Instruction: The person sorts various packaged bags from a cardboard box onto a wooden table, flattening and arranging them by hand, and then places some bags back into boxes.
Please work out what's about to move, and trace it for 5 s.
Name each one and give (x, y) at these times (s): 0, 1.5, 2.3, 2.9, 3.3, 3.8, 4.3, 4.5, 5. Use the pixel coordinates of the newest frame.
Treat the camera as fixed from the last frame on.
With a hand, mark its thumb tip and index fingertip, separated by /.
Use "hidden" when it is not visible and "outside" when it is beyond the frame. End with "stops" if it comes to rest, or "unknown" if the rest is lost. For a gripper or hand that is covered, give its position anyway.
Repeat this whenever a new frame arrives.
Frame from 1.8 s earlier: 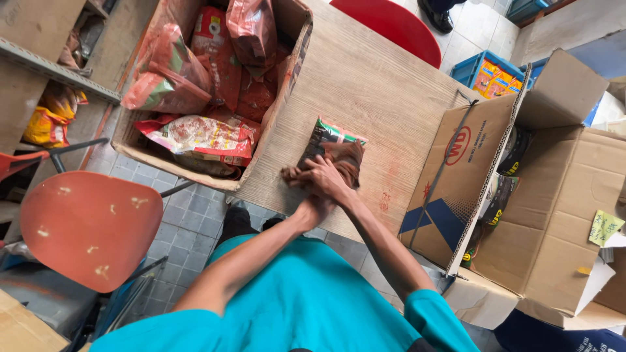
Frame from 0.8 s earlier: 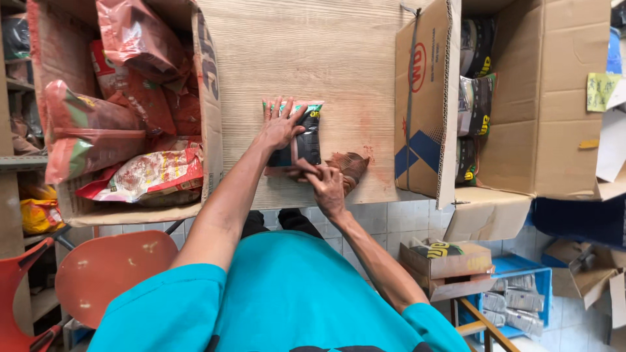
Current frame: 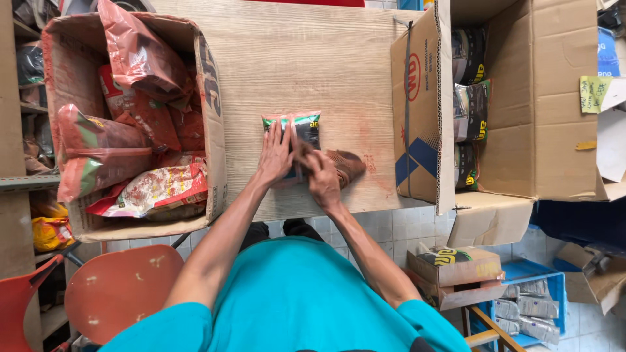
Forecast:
black pouch with green top and yellow logo: (291, 149) (290, 148) (293, 148) (290, 149) (294, 148) (279, 155) (269, 159) stops
crumpled brown cloth: (338, 165) (319, 142) (336, 169) (356, 169) (356, 169) (356, 169) (357, 168) (303, 160) (287, 158)
left hand: (298, 159)/(292, 125) (293, 193)/(304, 178) (281, 212)/(286, 204) (278, 172)/(270, 150) (280, 168)/(282, 156) (253, 174)/(253, 180) (246, 194)/(242, 191) (242, 191)/(248, 198) (242, 202)/(241, 191)
right hand: (313, 175)/(306, 156) (282, 130)/(273, 125) (303, 181)/(298, 178) (294, 149)/(308, 147) (283, 166)/(292, 160) (283, 173)/(304, 153) (347, 173)/(356, 154) (300, 169)/(305, 149) (260, 167)/(256, 158)

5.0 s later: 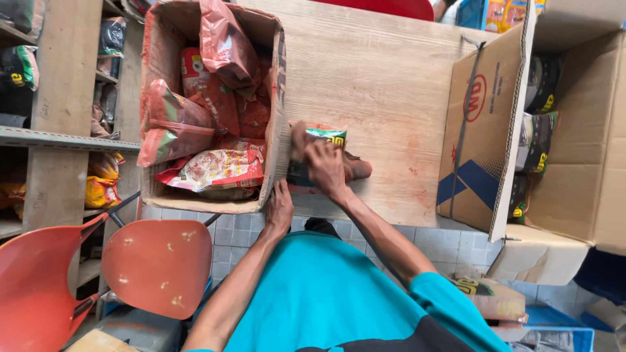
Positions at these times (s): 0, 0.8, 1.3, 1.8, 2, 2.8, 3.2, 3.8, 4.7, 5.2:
black pouch with green top and yellow logo: (318, 156) (313, 160) (315, 156) (311, 164) (311, 164) (309, 166) (311, 168) (318, 165) (318, 160) (317, 160)
crumpled brown cloth: (337, 160) (332, 154) (331, 165) (324, 159) (331, 157) (327, 136) (328, 151) (336, 151) (357, 159) (357, 181)
left hand: (286, 195)/(286, 184) (318, 195)/(330, 188) (325, 209)/(330, 195) (304, 240)/(315, 225) (288, 225)/(296, 214) (314, 190)/(298, 164) (297, 211)/(285, 181) (322, 190)/(305, 153) (320, 200)/(314, 153) (303, 170)/(321, 137)
right hand: (310, 165)/(309, 155) (293, 169)/(286, 167) (297, 190)/(293, 189) (301, 168)/(292, 168) (299, 161)/(287, 159) (311, 137)/(299, 133) (304, 157)/(296, 150) (310, 158)/(302, 150) (328, 165)/(321, 155) (327, 186)/(317, 178)

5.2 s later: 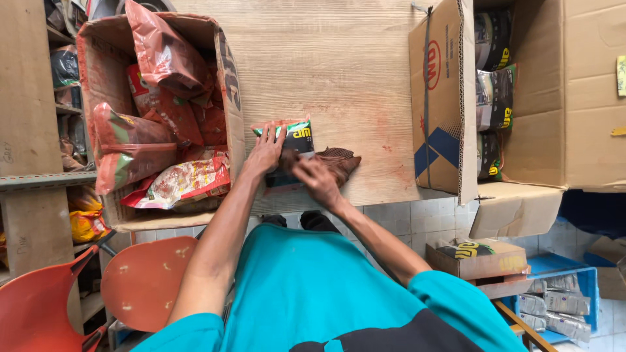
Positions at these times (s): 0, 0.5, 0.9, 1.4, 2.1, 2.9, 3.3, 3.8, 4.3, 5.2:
black pouch with green top and yellow logo: (288, 152) (288, 153) (285, 156) (305, 185) (441, 160) (499, 148) (509, 157) (493, 154) (504, 156) (504, 156)
crumpled brown cloth: (331, 165) (356, 155) stops
red-dusted dark pouch with yellow logo: (132, 148) (132, 148) (132, 148) (132, 148) (132, 148) (132, 148) (132, 148) (132, 148) (132, 148) (156, 143)
left hand: (276, 164)/(287, 128) (279, 168)/(287, 140) (270, 162)/(281, 137) (282, 197)/(298, 167) (402, 156)/(427, 160) (510, 124)/(534, 128) (465, 153)/(499, 140) (493, 154)/(515, 132) (359, 141)/(371, 127) (187, 164)/(159, 135)
right hand: (299, 176)/(288, 170) (337, 149)/(333, 131) (287, 164)/(297, 169) (309, 201)/(315, 191) (415, 228)/(449, 184) (477, 147)/(482, 157) (488, 157)/(524, 137) (483, 170)/(498, 144) (445, 159)/(449, 136) (127, 131)/(167, 121)

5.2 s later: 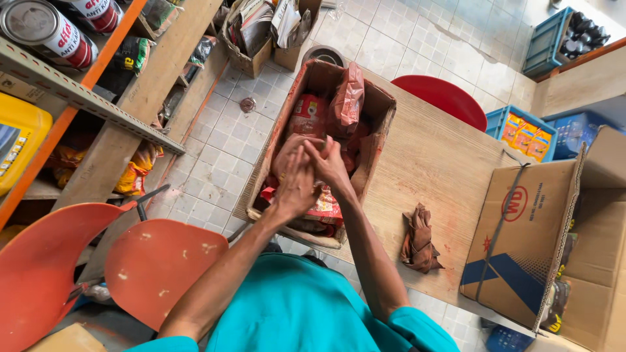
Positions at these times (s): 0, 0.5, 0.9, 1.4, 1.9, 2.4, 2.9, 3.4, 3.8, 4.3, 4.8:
red-dusted dark pouch with yellow logo: (296, 159) (312, 173) (324, 172) (315, 172) (335, 178) (351, 179) (360, 151) (338, 151) (330, 174) (326, 171) (324, 172)
left hand: (324, 190)/(319, 159) (284, 190)/(322, 153) (310, 184)/(333, 150) (290, 191)/(326, 149) (312, 194)/(330, 159) (372, 162)/(360, 161) (358, 114)/(352, 126) (361, 177)/(325, 127) (351, 159)/(323, 143) (361, 157)/(356, 131) (363, 170)/(372, 154)
right hand: (305, 147)/(322, 150) (328, 163)/(327, 167) (323, 165)/(343, 161) (328, 168)/(336, 169) (353, 176)/(344, 165) (353, 148)/(354, 139) (403, 161)/(356, 147) (352, 166)/(347, 159) (335, 182)/(344, 173) (324, 182)/(339, 171) (325, 188)/(340, 174)

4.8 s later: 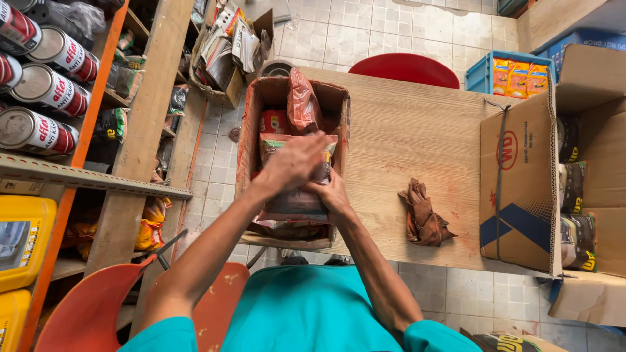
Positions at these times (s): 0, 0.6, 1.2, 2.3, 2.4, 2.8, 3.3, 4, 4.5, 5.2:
red-dusted dark pouch with yellow logo: (296, 178) (302, 180) (299, 168) (314, 156) (313, 159) (313, 162) (301, 170) (306, 167) (306, 173) (310, 177)
left hand: (326, 165)/(332, 147) (303, 152)/(267, 124) (320, 173)/(316, 146) (318, 201)/(318, 175) (316, 194)/(313, 164) (311, 177)/(273, 154) (289, 158)/(288, 165) (328, 173)/(331, 147) (304, 142)/(289, 139) (320, 162)/(318, 143)
right hand: (297, 193)/(310, 175) (306, 167)/(312, 170) (301, 191)/(312, 168) (320, 178)/(329, 164) (318, 179)/(326, 165) (320, 178)/(327, 165) (295, 166)/(332, 149) (333, 137)/(297, 132) (322, 158)/(311, 148) (307, 183)/(312, 171)

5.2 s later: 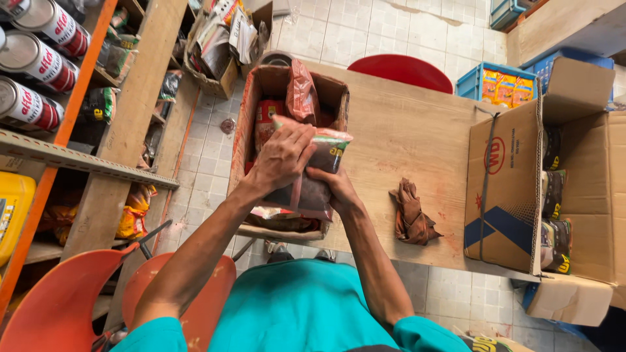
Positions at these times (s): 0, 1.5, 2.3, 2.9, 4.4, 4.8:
red-dusted dark pouch with yellow logo: (307, 168) (313, 166) (405, 174) (421, 191) (379, 198) (386, 200)
left hand: (319, 153)/(318, 134) (298, 143)/(285, 122) (394, 177)/(395, 162) (441, 212)/(429, 185) (382, 208)/(378, 188) (402, 210)/(407, 191)
right hand: (304, 174)/(309, 162) (319, 166)/(319, 160) (432, 176)/(417, 172) (431, 203)/(420, 199) (393, 196)/(391, 198) (407, 223)/(425, 210)

